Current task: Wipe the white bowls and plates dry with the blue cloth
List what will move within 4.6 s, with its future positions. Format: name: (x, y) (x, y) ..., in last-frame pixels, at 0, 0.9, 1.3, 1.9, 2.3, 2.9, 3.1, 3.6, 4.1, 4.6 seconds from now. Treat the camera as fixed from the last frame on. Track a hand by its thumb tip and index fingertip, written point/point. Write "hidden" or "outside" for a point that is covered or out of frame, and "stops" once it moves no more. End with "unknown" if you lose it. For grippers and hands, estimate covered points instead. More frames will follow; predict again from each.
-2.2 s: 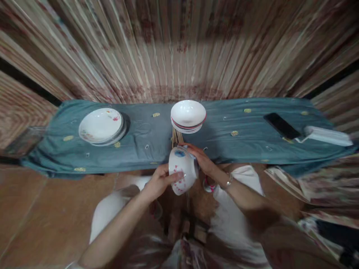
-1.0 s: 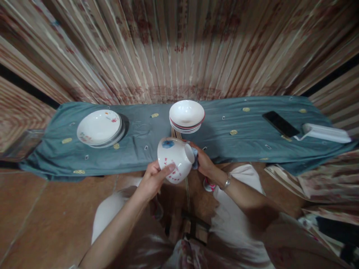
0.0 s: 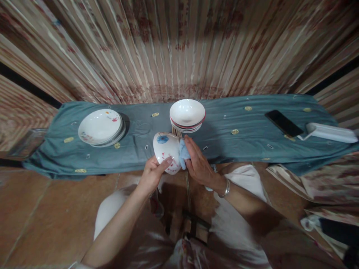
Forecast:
white bowl with blue flower: (168, 152) (174, 155) (164, 149) (169, 149) (179, 157) (172, 151) (167, 147) (165, 147) (170, 154) (169, 153)
light blue cloth: (183, 153) (193, 152) (184, 162) (178, 161) (191, 149) (193, 159) (184, 166) (190, 156) stops
left hand: (174, 159)/(174, 160) (179, 164)/(178, 166) (171, 156)/(169, 154) (178, 163)/(175, 166) (187, 173)/(179, 178) (178, 165)/(175, 168) (176, 161)/(171, 164) (172, 158)/(171, 158) (175, 162)/(174, 162) (174, 162)/(172, 163)
right hand: (186, 160)/(184, 140) (193, 145)/(186, 146) (185, 158)/(182, 150) (186, 165)/(175, 155) (194, 149)/(185, 139) (189, 152)/(182, 154) (184, 162)/(182, 166) (192, 153)/(187, 146) (192, 156)/(182, 148) (193, 154)/(183, 149)

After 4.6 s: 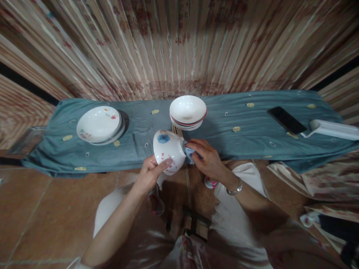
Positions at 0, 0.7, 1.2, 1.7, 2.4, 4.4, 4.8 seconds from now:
white bowl with blue flower: (169, 152) (171, 152) (173, 153) (169, 151) (176, 153) (179, 137) (174, 131)
light blue cloth: (189, 153) (189, 155) (191, 151) (191, 157) (180, 155) (196, 164) (203, 156)
left hand: (173, 161)/(172, 162) (176, 162)/(175, 163) (178, 164)/(178, 165) (174, 160)/(173, 161) (185, 168)/(179, 170) (183, 160)/(190, 147) (177, 155)/(187, 143)
right hand: (193, 152)/(183, 147) (193, 154)/(184, 147) (195, 148)/(186, 142) (193, 156)/(185, 151) (186, 161)/(173, 149) (187, 151)/(185, 160) (200, 142)/(193, 141)

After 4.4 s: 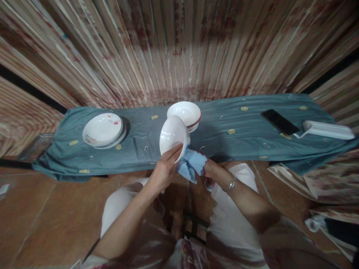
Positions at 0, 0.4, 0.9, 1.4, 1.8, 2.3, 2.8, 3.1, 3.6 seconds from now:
white bowl with blue flower: (174, 139) (170, 134) (179, 111) (182, 111) stops
light blue cloth: (191, 164) (198, 156) (193, 140) (191, 136) (192, 137) (196, 142) (174, 166) (171, 166) (168, 165)
left hand: (179, 160)/(186, 148) (174, 156)/(183, 145) (177, 132)/(186, 129) (179, 128)/(185, 127) (179, 127)/(187, 124) (180, 132)/(183, 117) (129, 135)/(120, 124) (115, 141)/(106, 135) (114, 143)/(115, 139)
right hand: (183, 152)/(182, 161) (195, 143)/(189, 143) (194, 130)/(197, 110) (193, 126)/(194, 112) (194, 125)/(195, 112) (197, 133)/(198, 118) (171, 157)/(166, 157) (167, 158)/(163, 160) (164, 157)/(161, 159)

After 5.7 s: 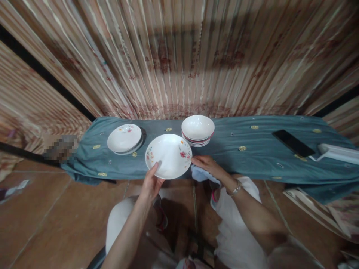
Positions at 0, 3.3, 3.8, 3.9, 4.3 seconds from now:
light blue cloth: hidden (185, 166) (180, 180) (177, 186) (167, 180)
white floral plate: (168, 156) (180, 173) hidden hidden hidden
left hand: (159, 162)/(159, 155) (166, 163)/(176, 164) unknown

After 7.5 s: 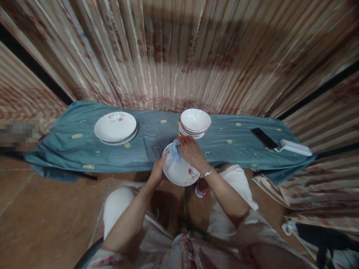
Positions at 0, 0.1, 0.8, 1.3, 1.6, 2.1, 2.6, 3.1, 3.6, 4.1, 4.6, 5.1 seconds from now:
light blue cloth: (175, 152) (179, 151) (185, 157) (183, 166) (182, 174) (188, 170) (185, 170) (195, 174) (192, 163) (194, 154) (193, 152) (186, 152)
white floral plate: (181, 164) (180, 163) (174, 154) (171, 156) (171, 160) (177, 169) (173, 171) (182, 175) (180, 177) (187, 169) (186, 161) (178, 157)
left hand: (166, 154)/(172, 156) (165, 154)/(171, 156) (164, 155)/(167, 155) (169, 163)/(164, 156) (172, 171)/(163, 161) (173, 188)/(170, 176) (177, 191)/(172, 181) (195, 202)/(187, 188) (177, 191)/(170, 178) (193, 182)/(177, 172) (200, 174)/(180, 161) (195, 169)/(179, 160)
right hand: (179, 145)/(177, 142) (183, 146)/(182, 142) (192, 155)/(194, 157) (185, 166)/(188, 175) (183, 173)/(181, 180) (191, 170)/(190, 172) (189, 173)/(188, 179) (198, 177)/(194, 182) (197, 163)/(198, 169) (199, 155)/(201, 161) (198, 152)/(198, 160) (191, 155)/(190, 162)

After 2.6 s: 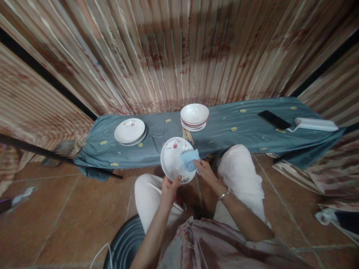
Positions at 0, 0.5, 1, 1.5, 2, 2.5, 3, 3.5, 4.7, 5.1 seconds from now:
light blue cloth: (190, 159) (199, 162) (195, 152) (197, 145) (196, 143) (190, 144) (196, 142) (196, 142) (199, 145) (198, 150)
white floral plate: (178, 161) (186, 163) (186, 165) (191, 158) (189, 151) (182, 148) (191, 154) (191, 153) (197, 153) (192, 151)
left hand: (181, 174)/(179, 169) (197, 182)/(193, 174) (181, 174)/(178, 167) (195, 167)/(183, 161) (199, 159)/(184, 152) (195, 155)/(183, 150) (180, 162)/(179, 159) (185, 160)/(183, 159) (193, 162)/(188, 160) (191, 161)/(186, 159)
right hand: (194, 161)/(194, 167) (202, 164)/(200, 169) (200, 152)/(202, 157) (201, 144)/(204, 150) (200, 143)/(202, 150) (195, 146)/(195, 152) (201, 142)/(203, 148) (201, 141)/(204, 149) (205, 143)/(202, 140) (204, 150)/(197, 147)

